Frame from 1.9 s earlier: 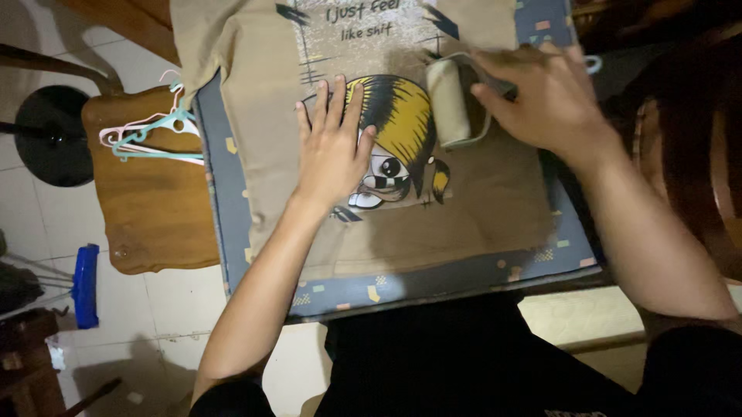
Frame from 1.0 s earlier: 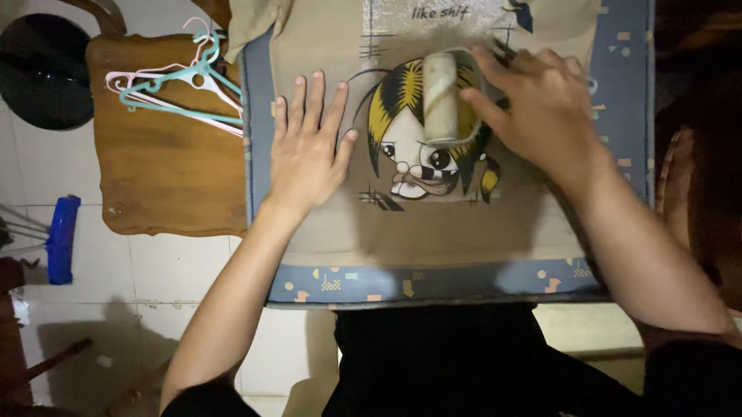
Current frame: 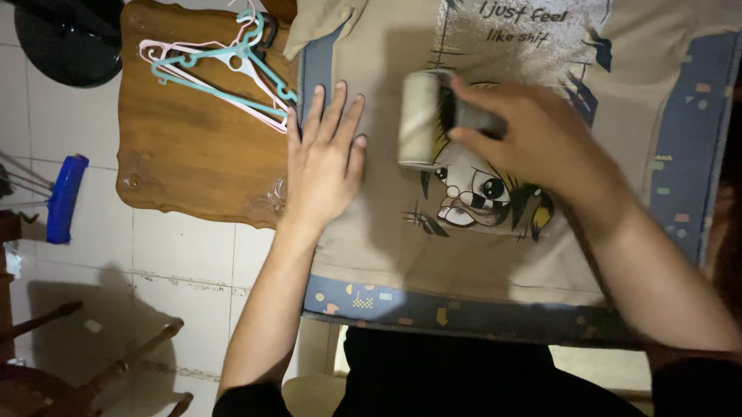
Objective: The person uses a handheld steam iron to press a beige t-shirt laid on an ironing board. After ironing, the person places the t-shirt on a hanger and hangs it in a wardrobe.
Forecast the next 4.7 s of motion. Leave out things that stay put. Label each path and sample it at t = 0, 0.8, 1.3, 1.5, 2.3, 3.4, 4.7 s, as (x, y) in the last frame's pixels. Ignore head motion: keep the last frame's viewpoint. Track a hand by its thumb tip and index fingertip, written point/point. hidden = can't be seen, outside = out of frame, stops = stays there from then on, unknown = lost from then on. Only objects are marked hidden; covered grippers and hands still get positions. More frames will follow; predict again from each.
lint roller with pale blue handle: (437, 118) (435, 118) (410, 117) (380, 117) (377, 112) (424, 107) (444, 104)
left hand: (358, 142)/(358, 99) (333, 134)/(338, 95) (328, 137)/(337, 96) (326, 131)/(336, 95) (330, 130)/(339, 96) (323, 125)/(333, 91) (400, 122)/(401, 71)
right hand: (449, 136)/(449, 74) (452, 136)/(451, 75) (429, 131)/(426, 72) (401, 133)/(396, 76) (416, 122)/(399, 80) (464, 116)/(453, 80) (480, 122)/(470, 76)

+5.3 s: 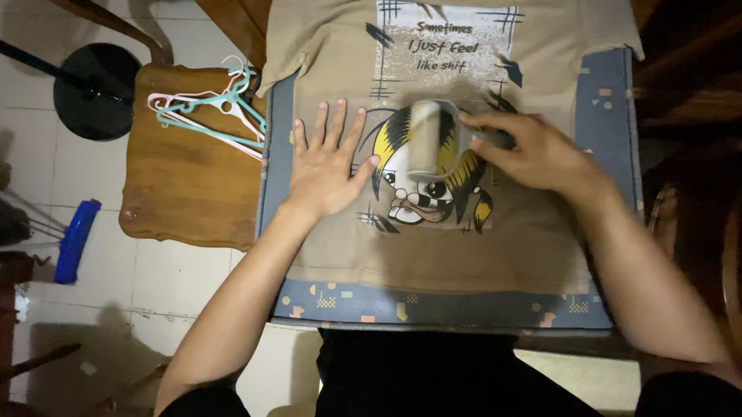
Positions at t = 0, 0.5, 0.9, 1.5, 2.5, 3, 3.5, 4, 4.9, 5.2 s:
lint roller with pale blue handle: (441, 139) (485, 130) (524, 120) (535, 117) (577, 117) (555, 104) (569, 102) (563, 107) (598, 103) (552, 106)
left hand: (375, 161)/(361, 110) (435, 153)/(433, 96) (461, 141)/(461, 92) (468, 144)/(467, 94) (469, 140)/(470, 90) (466, 137)/(467, 85) (460, 132)/(459, 84) (457, 128)/(459, 83) stops
right hand: (472, 147)/(464, 115) (509, 140)/(515, 105) (541, 132)/(552, 94) (551, 121)/(558, 90) (600, 123)/(609, 92) (578, 113)/(586, 81) (586, 110)/(595, 70) (575, 112)/(585, 78) (614, 111)/(625, 75) (572, 114)/(577, 81)

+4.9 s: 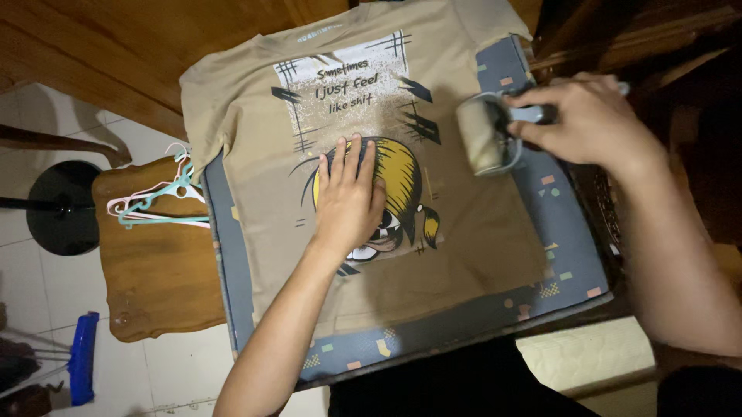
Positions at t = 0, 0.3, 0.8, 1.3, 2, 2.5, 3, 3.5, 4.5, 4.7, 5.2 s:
lint roller with pale blue handle: (494, 131) (456, 143) (497, 130) (431, 153) (438, 154) (421, 157) (425, 149) (489, 138) (425, 174) (495, 156) (514, 142)
left hand: (379, 186)/(370, 146) (378, 185)/(368, 146) (378, 185)/(367, 145) (378, 186)/(367, 146) (370, 181)/(358, 144) (374, 182)/(361, 142) (375, 180)/(365, 139) (376, 183)/(366, 141) (374, 161)/(380, 146) (414, 171)/(415, 139) (527, 301)/(542, 268)
right hand: (509, 136)/(507, 101) (475, 147)/(470, 116) (516, 133)/(511, 106) (448, 154)/(446, 124) (459, 161)/(453, 126) (441, 163)/(434, 130) (437, 148)/(430, 114) (506, 143)/(503, 110) (444, 175)/(435, 143) (518, 161)/(509, 128) (542, 151)/(538, 114)

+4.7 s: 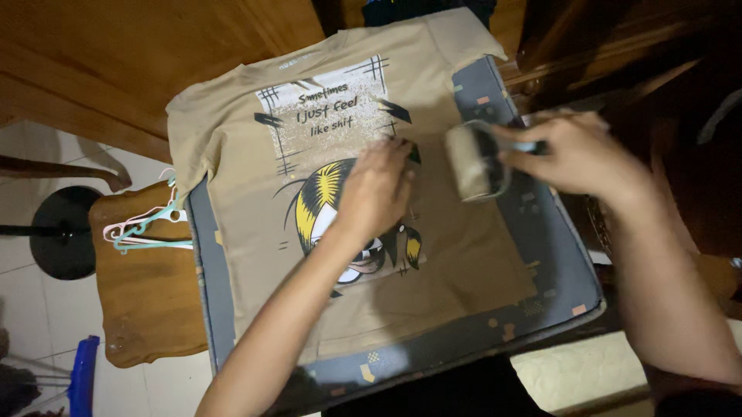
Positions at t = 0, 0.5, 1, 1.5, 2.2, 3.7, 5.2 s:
lint roller with pale blue handle: (483, 159) (499, 144) (463, 167) (406, 178) (355, 201) (288, 205) (262, 224)
left hand: (405, 174)/(405, 144) (516, 295)/(531, 263) (372, 206)/(357, 165) (371, 207)/(353, 166) (276, 246)/(260, 212) (250, 241)/(249, 217) (247, 251)/(249, 222)
right hand: (505, 163)/(495, 132) (526, 151)/(520, 117) (486, 171)/(472, 141) (428, 182)/(420, 154) (364, 200)/(358, 169) (316, 200)/(301, 182) (302, 219)/(281, 203)

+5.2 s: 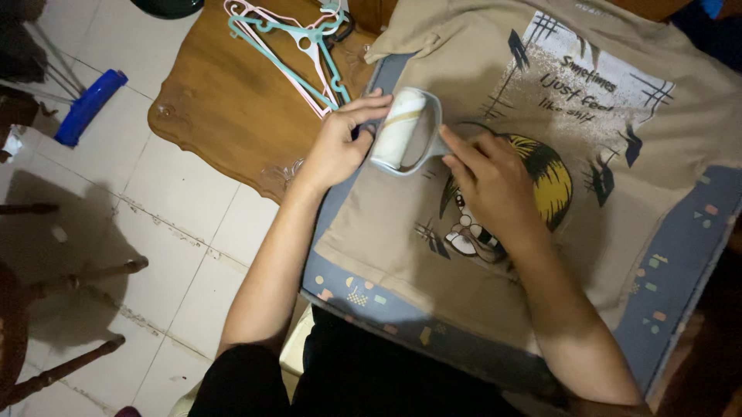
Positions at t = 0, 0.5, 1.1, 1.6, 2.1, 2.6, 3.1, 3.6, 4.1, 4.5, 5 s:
lint roller with pale blue handle: (410, 133) (449, 156) (519, 183) (586, 214) (595, 227) (607, 230) (626, 233) (630, 240) (635, 256) (652, 157) (678, 102)
beige t-shirt with cartoon print: (527, 156) (527, 156) (527, 156) (527, 156) (527, 156) (527, 156) (527, 156) (527, 156) (527, 156) (524, 163) (537, 141)
left hand: (368, 135)/(393, 112) (377, 127)/(387, 113) (453, 168)/(469, 127) (460, 168)/(476, 122) (538, 221)/(574, 180) (547, 226)/(581, 185) (550, 224)/(581, 185) (550, 227)/(581, 182) (434, 182)/(445, 136) (459, 130)/(461, 78) (484, 89)/(480, 26)
right hand: (448, 162)/(445, 131) (483, 180)/(480, 154) (549, 208)/(555, 183) (612, 240)/(614, 210) (626, 259)/(625, 229) (639, 258)/(636, 234) (662, 263)/(660, 237) (665, 269)/(667, 241) (661, 291)/(674, 265) (628, 201)/(686, 173) (666, 148)/(714, 115)

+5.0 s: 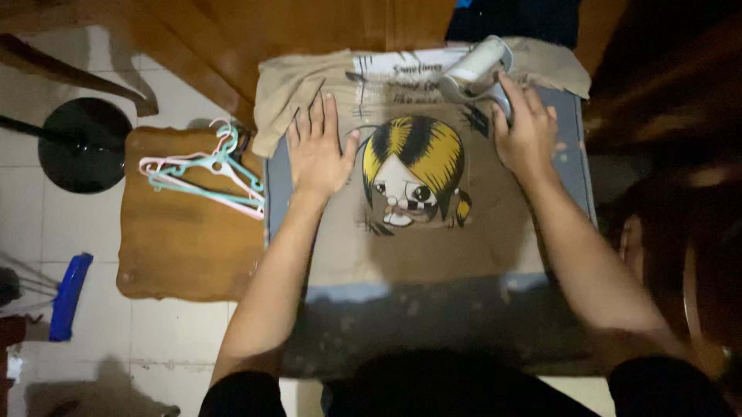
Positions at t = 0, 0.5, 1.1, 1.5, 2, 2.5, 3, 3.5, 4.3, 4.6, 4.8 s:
lint roller with pale blue handle: (479, 75) (482, 84) (475, 79) (468, 84) (415, 171) (414, 165) (444, 176) (491, 167) (493, 166) (505, 172) (520, 190)
beige t-shirt with cartoon print: (414, 145) (403, 159) (402, 149) (415, 183) stops
left hand: (354, 131)/(325, 92) (346, 152)/(311, 111) (349, 136)/(316, 96) (371, 171)/(359, 135) (400, 243)/(380, 193) (397, 245)/(381, 189) (366, 253)/(354, 220) (486, 331)/(494, 279) (480, 320)/(492, 277) (498, 280)/(505, 240) (500, 287)/(511, 246)
right hand: (496, 105)/(503, 71) (499, 122)/(509, 94) (493, 110)/(501, 80) (487, 120)/(494, 89) (442, 198)/(445, 163) (444, 190)/(446, 159) (472, 207)/(480, 182) (502, 205)/(511, 185) (508, 201)/(521, 180) (524, 210)/(534, 189) (537, 224)/(547, 206)

